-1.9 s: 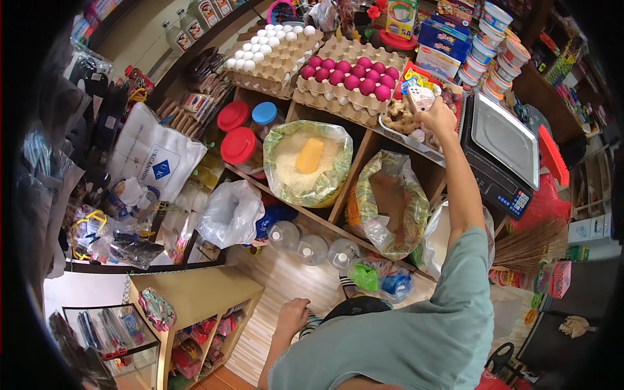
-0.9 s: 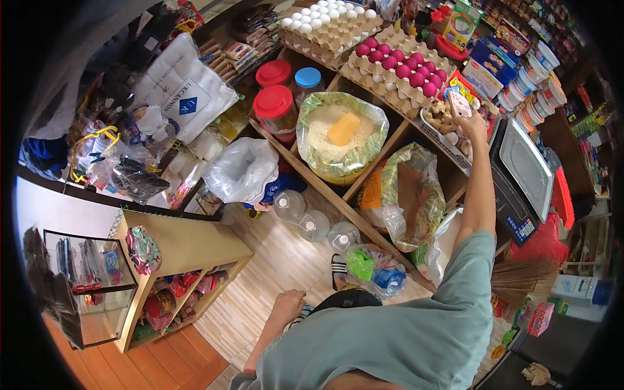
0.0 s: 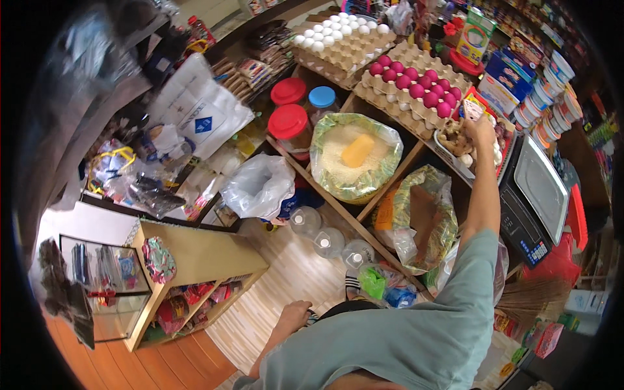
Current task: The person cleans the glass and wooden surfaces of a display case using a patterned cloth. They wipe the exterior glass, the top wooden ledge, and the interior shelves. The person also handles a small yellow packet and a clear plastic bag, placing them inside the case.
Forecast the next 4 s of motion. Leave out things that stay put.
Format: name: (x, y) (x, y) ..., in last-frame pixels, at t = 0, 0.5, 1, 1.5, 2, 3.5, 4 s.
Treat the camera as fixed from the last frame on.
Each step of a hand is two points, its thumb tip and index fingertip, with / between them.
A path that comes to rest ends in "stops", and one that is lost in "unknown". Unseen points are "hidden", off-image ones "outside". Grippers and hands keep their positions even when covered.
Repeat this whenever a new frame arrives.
round patterned cloth with red backing: (159, 260) (159, 260) (159, 260) (154, 263) (136, 349) (74, 316) (69, 301)
left hand: (309, 312)/(310, 306) (295, 314)/(295, 305) (254, 372)/(248, 367) (231, 383)/(226, 380) (142, 345)/(132, 334) (77, 333)/(77, 332) (78, 334)/(77, 333)
right hand: (466, 119)/(482, 119) (398, 136)/(405, 115) (181, 295)/(168, 282) (168, 271)/(168, 272) (133, 340)/(131, 341) (73, 320)/(66, 307) (68, 307)/(67, 298)

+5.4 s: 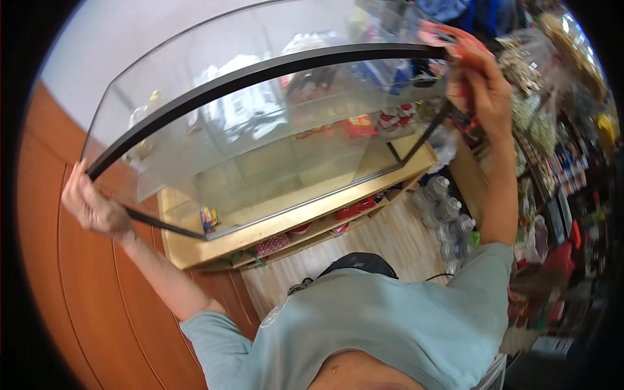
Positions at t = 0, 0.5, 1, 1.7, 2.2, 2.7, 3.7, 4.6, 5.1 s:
round patterned cloth with red backing: (456, 58) (464, 50) (465, 55) (430, 129) (425, 139) (424, 142) (414, 148) (410, 149) (409, 150)
black-framed glass display case: (283, 122) (269, 126) (270, 127) (279, 116) stops
right hand: (467, 70)/(459, 51) (464, 66)/(468, 51) (461, 71)/(467, 58) (437, 122)/(434, 114) (434, 130)/(428, 120) (431, 132)/(425, 122) (415, 138)/(417, 128) (410, 139)/(413, 133) (406, 138)/(411, 131)

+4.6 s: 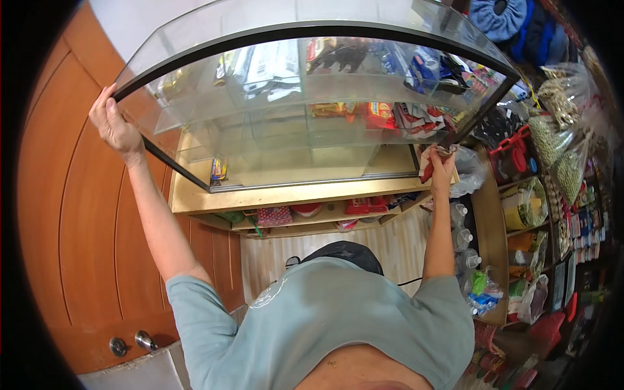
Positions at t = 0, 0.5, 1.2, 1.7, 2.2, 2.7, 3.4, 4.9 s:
round patterned cloth with red backing: (432, 160) (432, 162) (435, 159) (436, 164) (436, 165) (439, 164) (442, 161) (458, 154)
black-framed glass display case: (312, 97) (320, 96) (295, 103) (299, 96) (312, 91) (316, 86) (319, 88) (283, 84)
left hand: (110, 100)/(116, 84) (110, 100)/(116, 84) (115, 99)/(117, 83) (152, 153)/(164, 134) (159, 159)/(172, 133) (158, 158)/(173, 133) (161, 162)/(175, 138) (185, 161)/(201, 142)
right hand: (434, 149)/(439, 144) (432, 148)/(438, 143) (435, 147)/(443, 141) (434, 155)/(438, 151) (432, 159)/(434, 156) (434, 155)/(439, 152) (439, 154)/(441, 151) (457, 150)/(456, 148)

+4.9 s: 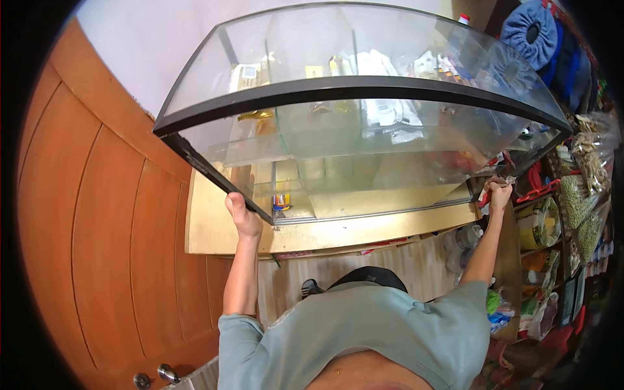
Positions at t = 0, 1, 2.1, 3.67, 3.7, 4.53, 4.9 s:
round patterned cloth with red backing: (492, 189) (491, 202) (298, 233) (311, 237) stops
black-framed glass display case: (366, 122) (377, 131) (391, 135) stops
left hand: (231, 196)/(246, 171) (245, 199)/(239, 174) (229, 234)/(216, 218) stops
right hand: (492, 185)/(491, 183) (484, 206)/(494, 194) (317, 246)/(304, 232) (321, 248)/(310, 237) stops

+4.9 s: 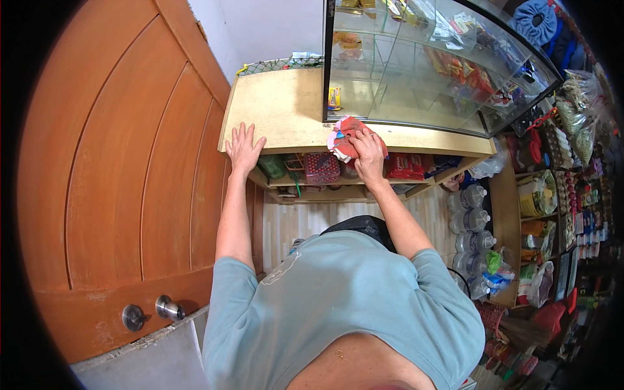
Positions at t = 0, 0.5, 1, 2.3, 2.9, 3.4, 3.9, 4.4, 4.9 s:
round patterned cloth with red backing: (353, 138) (349, 138) (284, 100) (293, 132) (441, 146) (486, 163) (511, 20) outside (526, 39)
right hand: (361, 152)/(352, 139) (357, 152)/(348, 138) (292, 111)/(285, 96) (285, 148)/(277, 141) (446, 155)/(442, 144) (497, 150)/(493, 142) (512, 28)/(505, 20) outside (516, 25)/(520, 36)

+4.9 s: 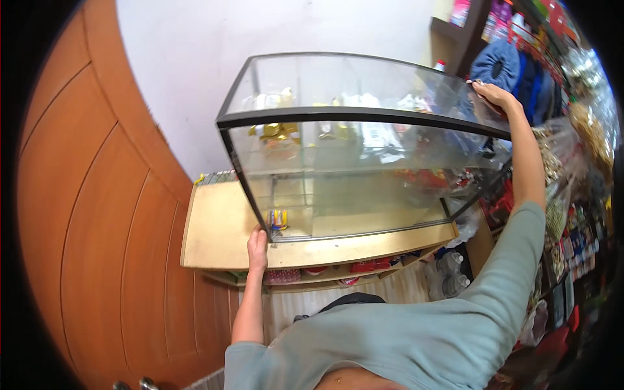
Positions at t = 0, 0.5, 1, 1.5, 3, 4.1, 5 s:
round patterned cloth with red backing: (485, 96) (350, 60) (248, 100) (477, 130) (229, 242) stops
small yellow and blue packet: (278, 219) (278, 219) (278, 219) (278, 219) (285, 205) (255, 278) (242, 279)
left hand: (263, 231)/(265, 223) (267, 228)/(268, 220) (262, 227)/(264, 219) (265, 226)/(266, 219) (252, 257)/(249, 249) (260, 284)/(256, 271) (242, 278)/(242, 269)
right hand: (471, 84)/(477, 93) (316, 56)/(339, 66) (259, 111)/(244, 94) (472, 144)/(471, 128) (285, 208)/(287, 202) (279, 228)/(277, 221) (281, 224)/(276, 217)

